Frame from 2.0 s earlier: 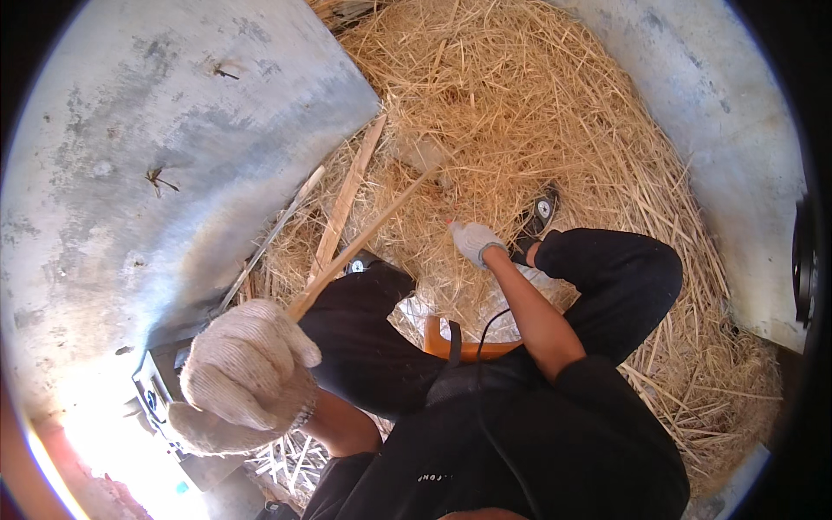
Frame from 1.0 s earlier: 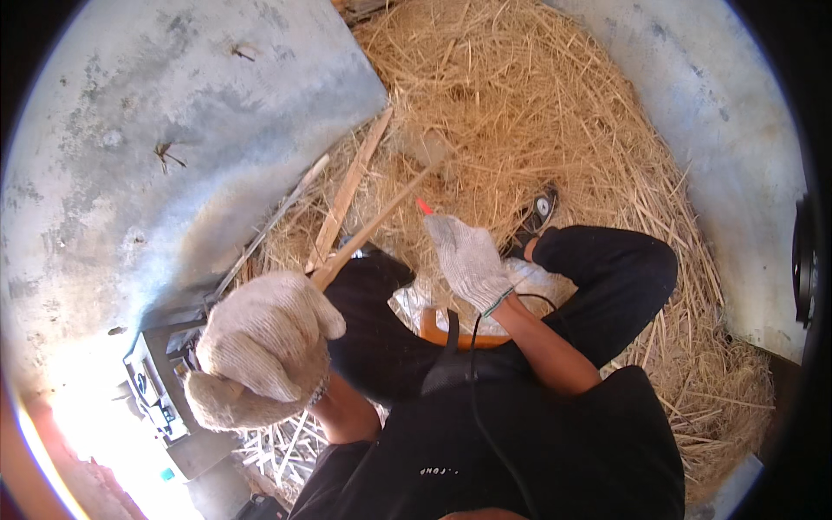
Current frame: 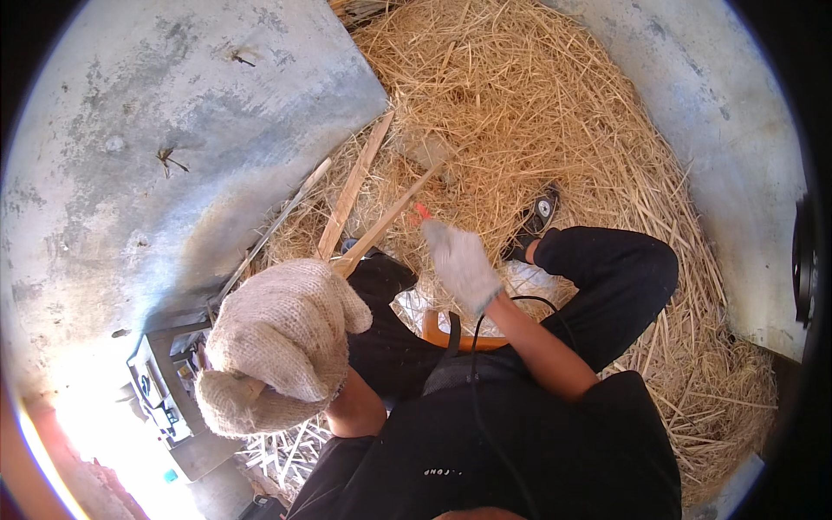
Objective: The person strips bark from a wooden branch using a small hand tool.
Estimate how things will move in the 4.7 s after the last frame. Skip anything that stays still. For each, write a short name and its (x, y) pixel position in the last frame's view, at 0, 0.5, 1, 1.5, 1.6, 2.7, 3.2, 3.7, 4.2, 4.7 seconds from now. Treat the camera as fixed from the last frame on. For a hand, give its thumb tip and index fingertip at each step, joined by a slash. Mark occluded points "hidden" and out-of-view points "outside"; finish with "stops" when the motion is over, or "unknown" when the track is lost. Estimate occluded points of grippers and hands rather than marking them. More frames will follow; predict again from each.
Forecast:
long thin wooden stick: (380, 226) (386, 233) (385, 239) (388, 233) (373, 231) (365, 231) (366, 230) (370, 215) (363, 209) (356, 241)
red-handled knife: (422, 212) (427, 218) (432, 209) (474, 221) (460, 226) (400, 234) (432, 202) (439, 180) (466, 206) (399, 248)
left hand: (200, 390)/(316, 390) (220, 413)/(315, 398) (212, 412)/(309, 401) (205, 390)/(298, 395) (184, 374)/(280, 389) (183, 388)/(278, 389) (182, 390)/(278, 389) (180, 390)/(280, 384) (170, 350)/(246, 369) (192, 395)/(272, 389)
right hand: (430, 228)/(430, 238) (425, 244)/(435, 245) (433, 225)/(439, 232) (470, 216)/(483, 238) (459, 225)/(475, 249) (407, 240)/(417, 256) (430, 209)/(440, 228) (443, 185)/(452, 199) (463, 205)/(467, 225) (400, 266)/(410, 267)

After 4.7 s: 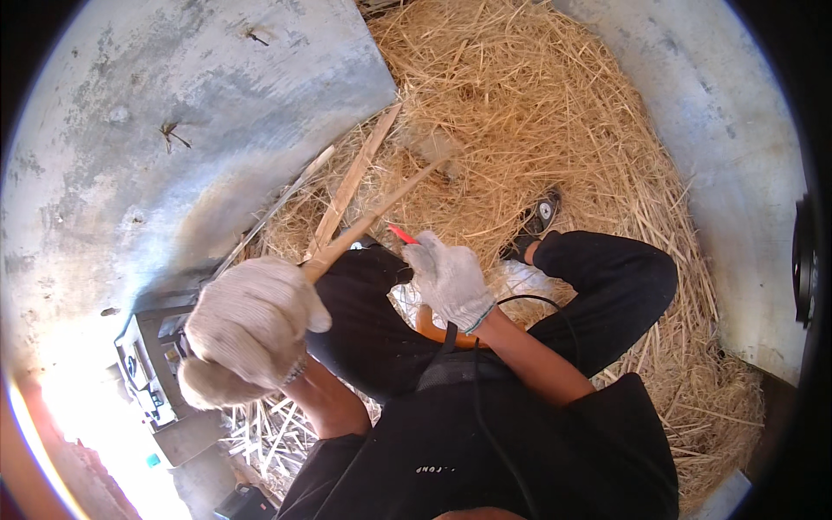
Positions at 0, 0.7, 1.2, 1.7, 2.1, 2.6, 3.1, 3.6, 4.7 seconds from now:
long thin wooden stick: (368, 218) (387, 220) (390, 218) (376, 218) (393, 212) (385, 199) (345, 188) (358, 179) (385, 181)
red-handled knife: (403, 235) (425, 214) (438, 201) (445, 189) (456, 201) (447, 170) (453, 199) (458, 164) (473, 189)
left hand: (181, 374)/(268, 372) (201, 394)/(305, 383) (196, 393)/(307, 381) (187, 386)/(292, 380) (188, 388)/(305, 378) (268, 376)/(278, 374) (130, 278)/(182, 305) (120, 272)/(188, 305) (131, 319)/(240, 356)
right hand: (402, 254)/(412, 256) (426, 234)/(435, 235) (437, 214)/(448, 219) (448, 206)/(456, 212) (457, 201)/(466, 206) (446, 177)/(457, 191) (457, 191)/(466, 218) (456, 168)/(466, 181) (479, 204)/(486, 236)

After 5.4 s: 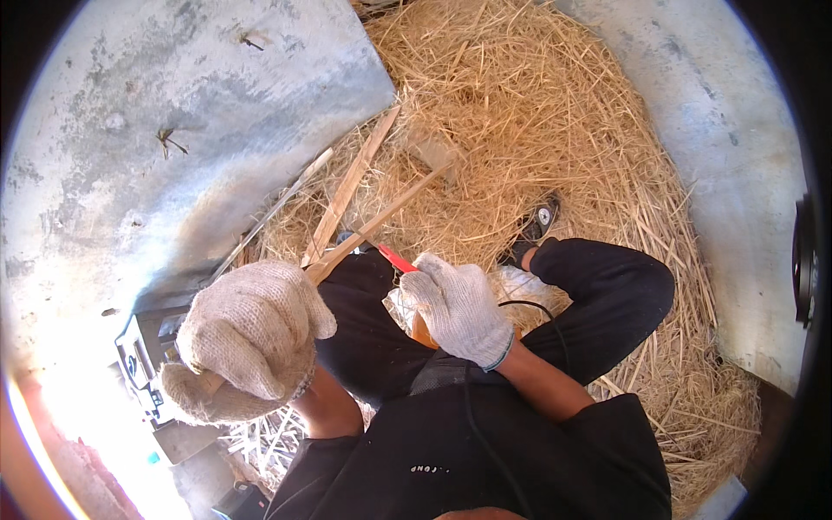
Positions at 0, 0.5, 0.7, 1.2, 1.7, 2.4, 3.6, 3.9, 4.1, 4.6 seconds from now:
long thin wooden stick: (372, 224) (356, 235) (364, 239) (360, 245) (348, 239) (321, 226) (340, 244) (337, 243) (341, 238) (335, 235)
red-handled knife: (397, 260) (417, 222) (414, 233) (400, 249) (401, 228) (351, 242) (414, 202) (449, 188) (406, 216) (435, 197)
left hand: (168, 382)/(272, 388) (173, 407)/(282, 396) (241, 423)/(297, 404) (178, 406)/(278, 397) (170, 386)/(255, 389) (141, 328)/(201, 347) (155, 359)/(240, 381) (155, 362)/(235, 381) (154, 361)/(236, 378) (152, 351)/(226, 369)
right hand: (401, 281)/(410, 282) (410, 258)/(420, 252) (423, 263)/(425, 259) (413, 251)/(421, 255) (410, 234)/(418, 240) (358, 260)/(375, 262) (420, 215)/(435, 228) (451, 202)/(461, 214) (421, 220)/(431, 226) (437, 205)/(443, 214)

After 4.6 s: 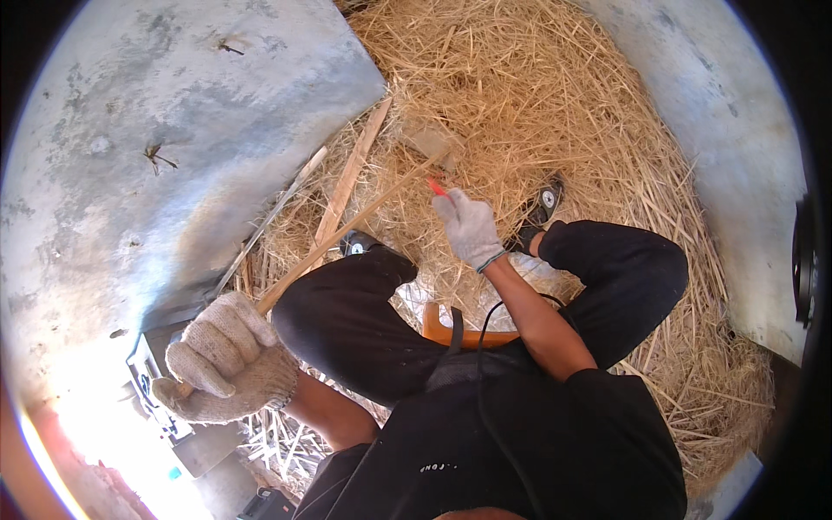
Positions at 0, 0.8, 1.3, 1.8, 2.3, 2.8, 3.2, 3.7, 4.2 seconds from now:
long thin wooden stick: (333, 240) (351, 224) (350, 216) (338, 253) (366, 259) (391, 262) (387, 252) stops
red-handled knife: (437, 187) (433, 176) (470, 174) (394, 228) (449, 199) (456, 193) (451, 202) (445, 201) (449, 179)
left hand: (154, 382)/(231, 393) (148, 389)/(240, 397) (139, 381)/(224, 390) (192, 419)/(259, 414) (190, 443)/(288, 422) (232, 475)/(304, 425) (210, 459)/(293, 425) (210, 463)/(299, 418) (186, 432)/(287, 415)
right hand: (439, 196)/(446, 205) (439, 183)/(451, 191) (469, 178)/(479, 194) (402, 242)/(418, 251) (442, 215)/(460, 225) (452, 207)/(461, 209) (447, 208)/(456, 218) (438, 221)/(449, 226) (446, 191)/(457, 209)

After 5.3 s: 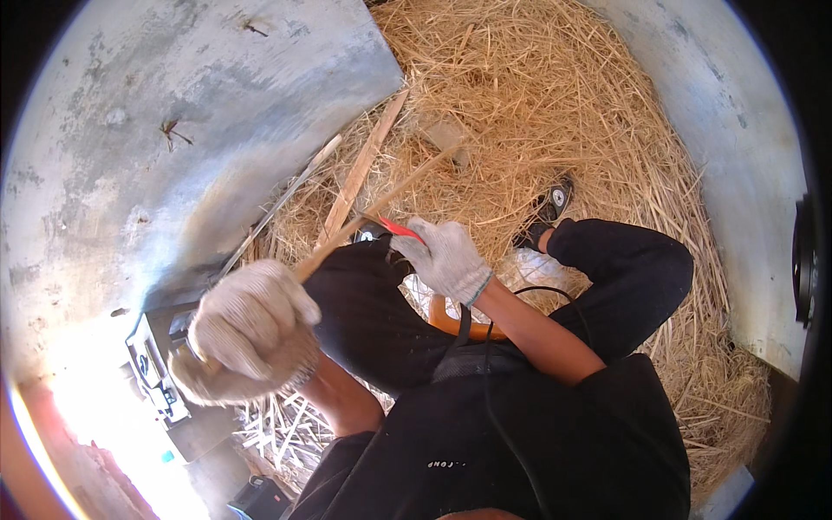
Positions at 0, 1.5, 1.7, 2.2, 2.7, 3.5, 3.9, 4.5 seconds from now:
long thin wooden stick: (364, 216) (378, 213) (367, 204) (374, 208) (379, 205) (378, 203) (369, 205) (384, 213)
red-handled knife: (398, 229) (455, 182) (407, 211) (387, 253) (435, 205) (403, 230) (390, 234) (431, 181)
left hand: (167, 362)/(261, 373) (181, 389)/(285, 378) (168, 364)/(263, 362) (181, 380)/(284, 371) (190, 405)/(310, 381) (223, 381)/(280, 372) (172, 359)/(268, 366) (188, 361)/(274, 375)
right hand: (392, 243)/(404, 237) (452, 197)/(458, 210) (415, 213)/(424, 225) (393, 260)/(412, 267) (433, 228)/(445, 233) (417, 242)/(424, 242) (405, 242)/(415, 244) (430, 204)/(443, 203)

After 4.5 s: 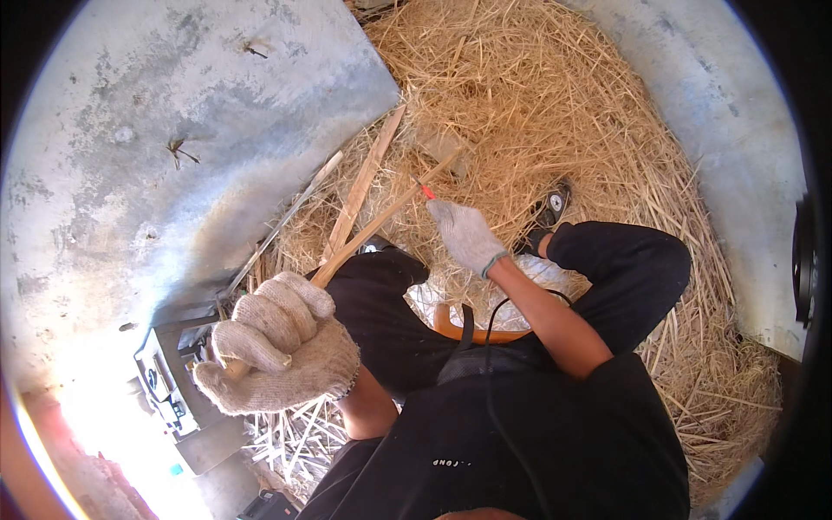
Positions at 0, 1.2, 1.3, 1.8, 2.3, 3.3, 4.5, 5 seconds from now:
long thin wooden stick: (377, 221) (373, 225) (374, 223) (362, 226) (368, 236) (367, 235) (362, 231) (352, 236)
red-handled knife: (428, 192) (411, 249) (428, 215) (430, 201) (438, 195) (412, 233) (402, 224) (371, 249)
left hand: (200, 359)/(279, 372) (208, 393)/(305, 379) (212, 393)/(307, 380) (201, 372)/(284, 369) (209, 381)/(304, 378) (222, 385)/(311, 384) (207, 352)/(272, 356) (191, 347)/(264, 344)
right hand: (428, 215)/(441, 213) (412, 263)/(423, 255) (433, 242)/(443, 241) (426, 220)/(435, 222) (438, 215)/(452, 222) (417, 253)/(430, 261) (397, 235)/(417, 242) (368, 275)/(389, 269)

